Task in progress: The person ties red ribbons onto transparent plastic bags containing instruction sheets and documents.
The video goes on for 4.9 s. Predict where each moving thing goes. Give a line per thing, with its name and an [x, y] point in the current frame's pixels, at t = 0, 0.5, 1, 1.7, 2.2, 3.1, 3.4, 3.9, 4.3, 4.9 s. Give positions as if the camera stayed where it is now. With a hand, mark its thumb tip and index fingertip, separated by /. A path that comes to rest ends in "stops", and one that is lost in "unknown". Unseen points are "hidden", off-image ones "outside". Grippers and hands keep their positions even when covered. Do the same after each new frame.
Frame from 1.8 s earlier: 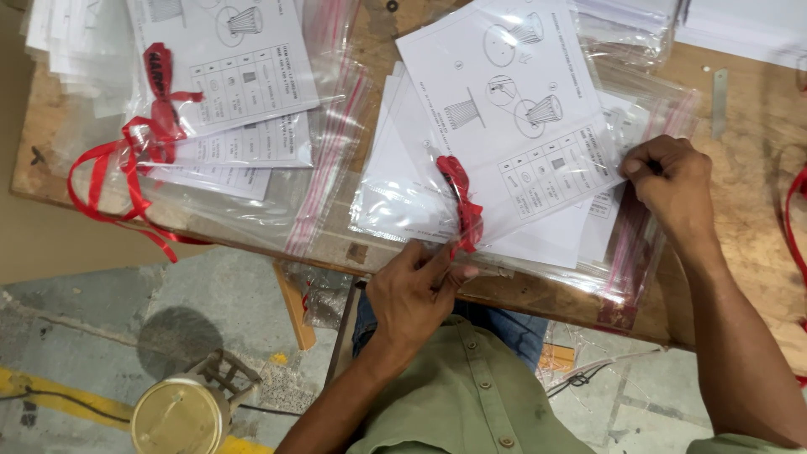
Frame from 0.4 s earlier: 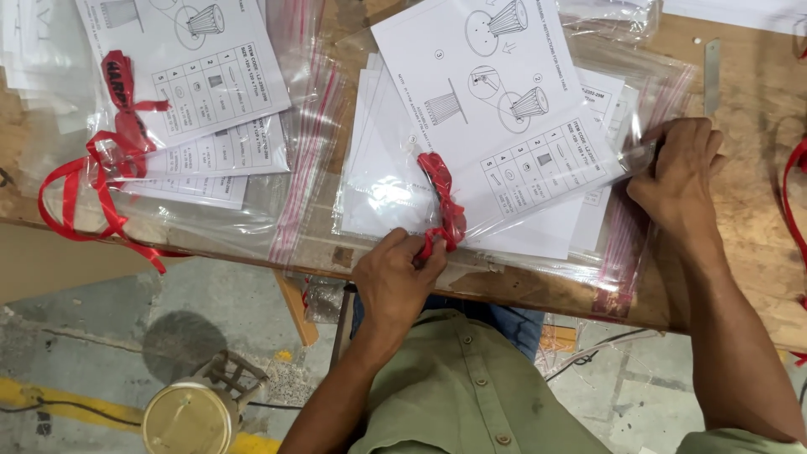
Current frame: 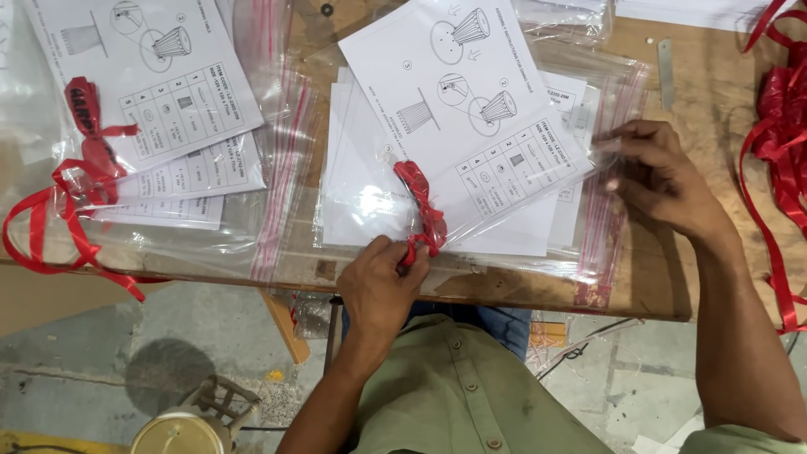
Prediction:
clear plastic bag with instruction sheet: [467, 116] [467, 116] [465, 116] [473, 119] [475, 112] [472, 93] [468, 83] [470, 80] [468, 81] [541, 50]
red ribbon bundle: [422, 208] [420, 207] [420, 207] [418, 213] [421, 202] [424, 171] [427, 164] [422, 176] [420, 178] [409, 192]
left hand: [425, 250]/[408, 267] [423, 250]/[409, 266] [422, 250]/[409, 266] [418, 282]/[379, 244] [538, 261]/[487, 186] [492, 251]/[461, 193] [503, 248]/[456, 188] [495, 243]/[468, 191] [503, 252]/[468, 191] [435, 214]/[424, 181]
right hand: [608, 185]/[600, 153] [587, 167]/[593, 161] [581, 170]/[598, 168] [587, 173]/[612, 162] [582, 171]/[610, 155] [461, 233]/[463, 181] [548, 183]/[564, 136] [485, 209]/[489, 162] [572, 164]/[609, 111] [576, 158]/[566, 142]

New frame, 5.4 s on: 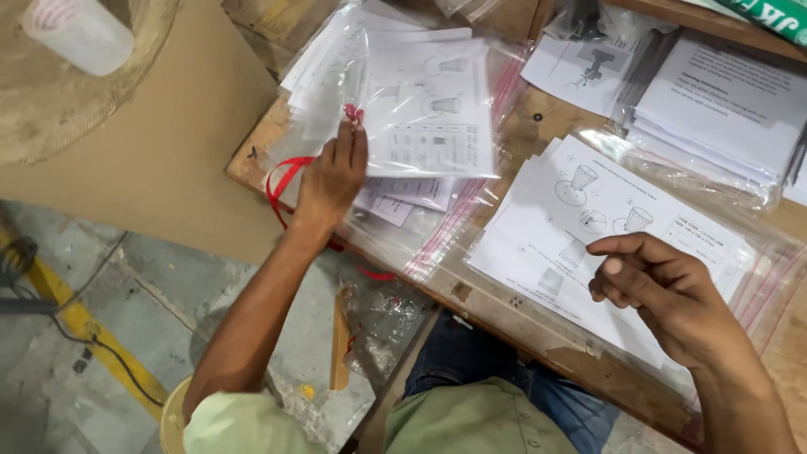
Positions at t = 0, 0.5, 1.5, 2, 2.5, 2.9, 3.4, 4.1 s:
clear plastic bag with instruction sheet: [422, 107] [428, 73] stops
red ribbon bundle: [354, 120] [367, 95] [351, 102] stops
clear plastic bag with instruction sheet: [612, 240] [612, 240] [612, 240] [618, 249] [583, 235] [601, 234] [579, 230] [590, 216]
red ribbon bundle: hidden hidden outside outside outside [660, 387] [601, 309] [561, 284]
left hand: [350, 157]/[355, 128] [374, 168]/[412, 112] [555, 336]/[580, 311] [659, 352]/[665, 330] [647, 320]/[639, 319] [599, 330]/[601, 326] [565, 279]/[571, 253] [580, 265]/[593, 234]
right hand: [614, 264]/[591, 254] [693, 344]/[682, 326] outside unknown

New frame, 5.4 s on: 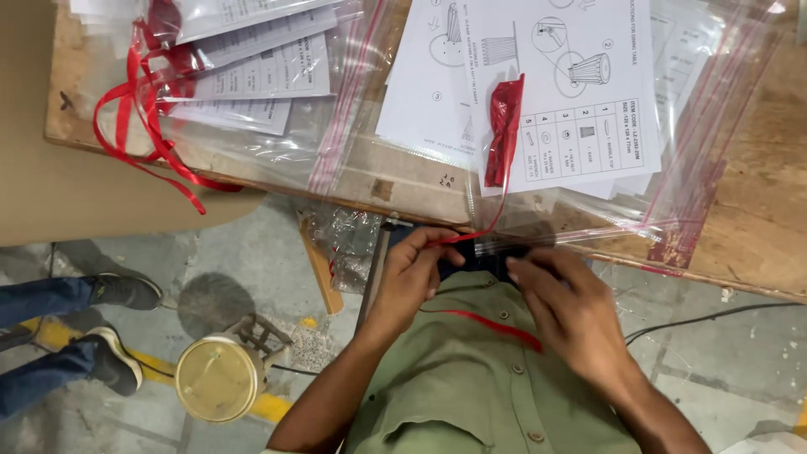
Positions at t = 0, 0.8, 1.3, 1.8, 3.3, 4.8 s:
clear plastic bag with instruction sheet: [561, 88] [561, 88] [558, 89] [566, 106] [591, 99] [584, 98]
red ribbon bundle: [503, 132] [503, 136] [500, 139] [501, 142] [528, 159] [526, 160]
left hand: [436, 247]/[454, 236] [445, 231]/[473, 247] [477, 243]/[483, 241] [454, 248]/[458, 240] [497, 189]/[489, 190] [468, 206]/[450, 213]
right hand: [523, 294]/[510, 268] [480, 257]/[481, 241] [498, 273]/[500, 257] unknown

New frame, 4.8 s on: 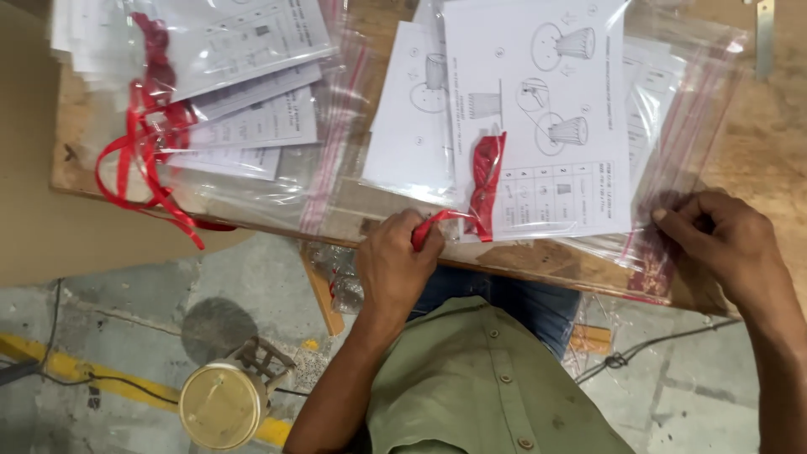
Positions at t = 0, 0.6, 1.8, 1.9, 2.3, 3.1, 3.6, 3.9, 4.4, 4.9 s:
clear plastic bag with instruction sheet: [540, 124] [552, 116] [576, 108] [587, 117] outside outside outside outside outside outside
red ribbon bundle: [485, 185] [498, 165] [481, 172] [467, 168] [158, 55] [118, 28] [143, 1] [189, 2] [185, 12] [185, 12]
left hand: [435, 232]/[418, 239] [545, 260]/[530, 187] [489, 205]/[477, 170] [467, 196]/[453, 165] [195, 116]/[169, 73] [281, 115]/[216, 53] [264, 103]/[195, 35] [297, 108]/[252, 36] [440, 200]/[419, 127] [452, 215]/[432, 148]
right hand: [662, 221]/[676, 237] [540, 245]/[571, 186] unknown

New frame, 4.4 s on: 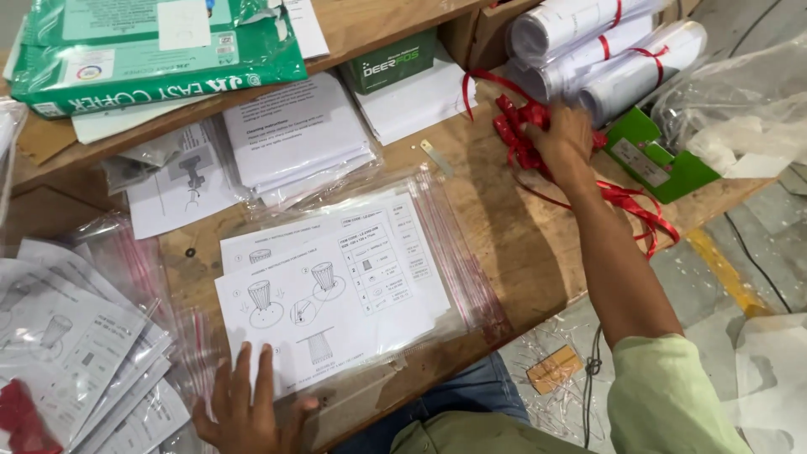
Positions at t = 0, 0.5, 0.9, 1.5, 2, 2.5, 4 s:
clear plastic bag with instruction sheet: [328, 303] [328, 303] [328, 303] [321, 304] [360, 285] [360, 259] [352, 274]
red ribbon bundle: hidden [525, 119] [507, 170] [520, 263] [533, 283] [489, 357] [387, 337]
left hand: [312, 398]/[263, 356] [329, 403]/[282, 363] [381, 375]/[346, 328] [403, 290]/[389, 284] [424, 287]/[423, 285] [444, 352]/[420, 331] [340, 339]/[333, 315]
right hand: [527, 127]/[542, 115] [494, 143]/[509, 131] [505, 157]/[501, 158] [515, 248]/[510, 248] [531, 272]/[521, 259] [515, 375]/[490, 342] [413, 352]/[404, 336]

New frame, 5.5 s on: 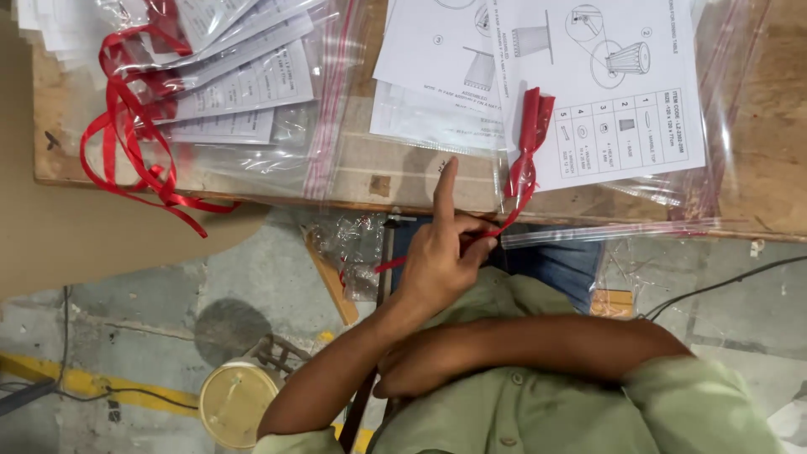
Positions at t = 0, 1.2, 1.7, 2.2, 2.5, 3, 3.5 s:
clear plastic bag with instruction sheet: [603, 82] [584, 92] [605, 95] [577, 101] [585, 114] [589, 122] [588, 123]
red ribbon bundle: [528, 145] [518, 162] [521, 164] [510, 178] [514, 187] [522, 183] [521, 180]
left hand: [500, 248]/[446, 163] [493, 236]/[445, 182] [480, 241]/[457, 191] [472, 236]/[501, 211] [470, 237]/[498, 226] [500, 223]/[487, 221] [498, 212]/[477, 217]
right hand: [415, 372]/[402, 362] [516, 270]/[515, 249] outside [695, 253]/[701, 210] [687, 264]/[673, 230] [681, 250]/[683, 236] [674, 257]/[686, 246]

